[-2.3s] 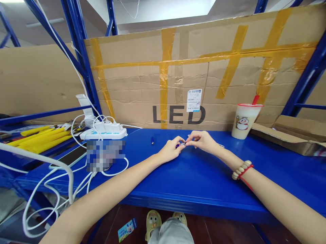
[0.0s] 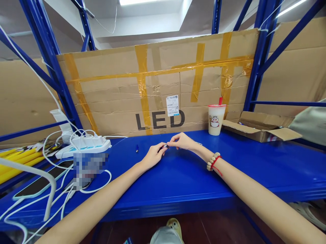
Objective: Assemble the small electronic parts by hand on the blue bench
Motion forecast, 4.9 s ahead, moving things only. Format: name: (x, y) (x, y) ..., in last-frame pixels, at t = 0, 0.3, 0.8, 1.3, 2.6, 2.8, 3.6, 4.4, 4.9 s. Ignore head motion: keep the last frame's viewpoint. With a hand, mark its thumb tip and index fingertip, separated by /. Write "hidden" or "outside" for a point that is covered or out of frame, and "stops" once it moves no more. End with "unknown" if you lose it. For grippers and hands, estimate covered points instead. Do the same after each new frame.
left hand: (167, 147)/(168, 151) (167, 149)/(170, 150) (163, 144)/(166, 144) (162, 143)/(165, 145) (166, 147)/(169, 146) (166, 147)/(168, 144) (164, 146)/(166, 145) stops
right hand: (166, 144)/(171, 147) (166, 147)/(173, 150) (163, 141)/(165, 143) (165, 142)/(164, 141) (166, 145)/(167, 146) (166, 145)/(167, 148) (164, 144)/(166, 148) (164, 142)/(162, 142) (165, 143)/(164, 141)

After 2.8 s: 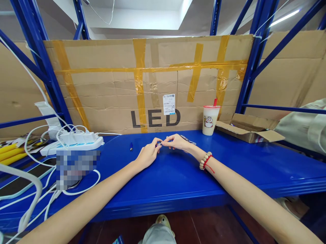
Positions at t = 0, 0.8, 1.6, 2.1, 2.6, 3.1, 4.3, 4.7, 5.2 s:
right hand: (161, 144)/(162, 146) (159, 142)/(161, 146) (159, 140)/(157, 140) (160, 141)/(159, 140) (160, 141)/(160, 142) (159, 141)/(161, 143) stops

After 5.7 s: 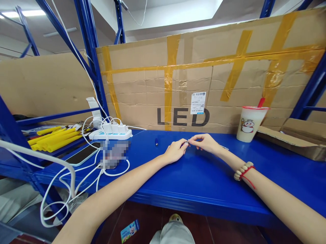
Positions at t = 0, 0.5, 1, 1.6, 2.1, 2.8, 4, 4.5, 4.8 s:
right hand: (187, 141)/(188, 144) (189, 143)/(189, 145) (188, 141)/(191, 143) (191, 145)/(197, 150) (188, 141)/(192, 146) (189, 140)/(187, 138) (189, 144)/(190, 145) stops

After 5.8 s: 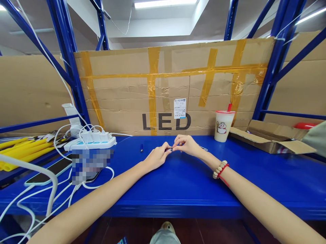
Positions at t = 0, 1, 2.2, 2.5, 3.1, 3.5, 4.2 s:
small blue and metal part: (170, 148) (172, 152) (171, 152) (173, 152) (172, 152) (173, 152) (160, 158)
left hand: (170, 151)/(171, 151) (170, 152)/(171, 152) (171, 153)/(172, 152) (171, 153)/(171, 152) (171, 152)/(170, 152) (171, 152)/(171, 152) (165, 145)/(163, 142)
right hand: (171, 150)/(173, 149) (172, 151)/(173, 151) (170, 155)/(172, 155) (170, 155)/(172, 155) (170, 156)/(172, 155) (170, 155)/(173, 155) (167, 156)/(166, 152)

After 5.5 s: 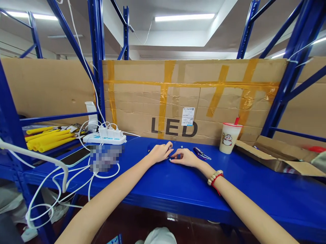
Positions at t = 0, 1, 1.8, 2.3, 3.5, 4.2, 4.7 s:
small blue and metal part: (170, 159) (170, 159) (170, 159) (170, 159) (170, 159) (170, 159) (173, 148)
right hand: (171, 161)/(171, 158) (173, 156)/(175, 155) (179, 147)/(179, 146) (178, 143)/(176, 140) (180, 148)/(176, 141) (178, 145)/(179, 136) (176, 147)/(177, 137)

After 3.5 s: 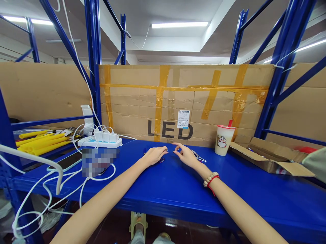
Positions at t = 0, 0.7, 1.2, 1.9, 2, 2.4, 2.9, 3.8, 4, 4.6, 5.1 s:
small blue and metal part: (161, 161) (161, 161) (166, 151) stops
left hand: (167, 152)/(167, 153) (168, 153)/(168, 153) (170, 154)/(169, 154) (170, 154)/(171, 152) (170, 154)/(171, 150) (171, 155)/(173, 155) (167, 151)/(169, 153) (167, 153)/(167, 157) (169, 155)/(168, 159) stops
right hand: (175, 151)/(172, 144) (173, 148)/(174, 139) (171, 150)/(172, 140) (172, 150)/(171, 140) (172, 152)/(171, 141) (172, 154)/(170, 147) (171, 152)/(170, 150) (168, 154)/(168, 154) (168, 154)/(169, 155) stops

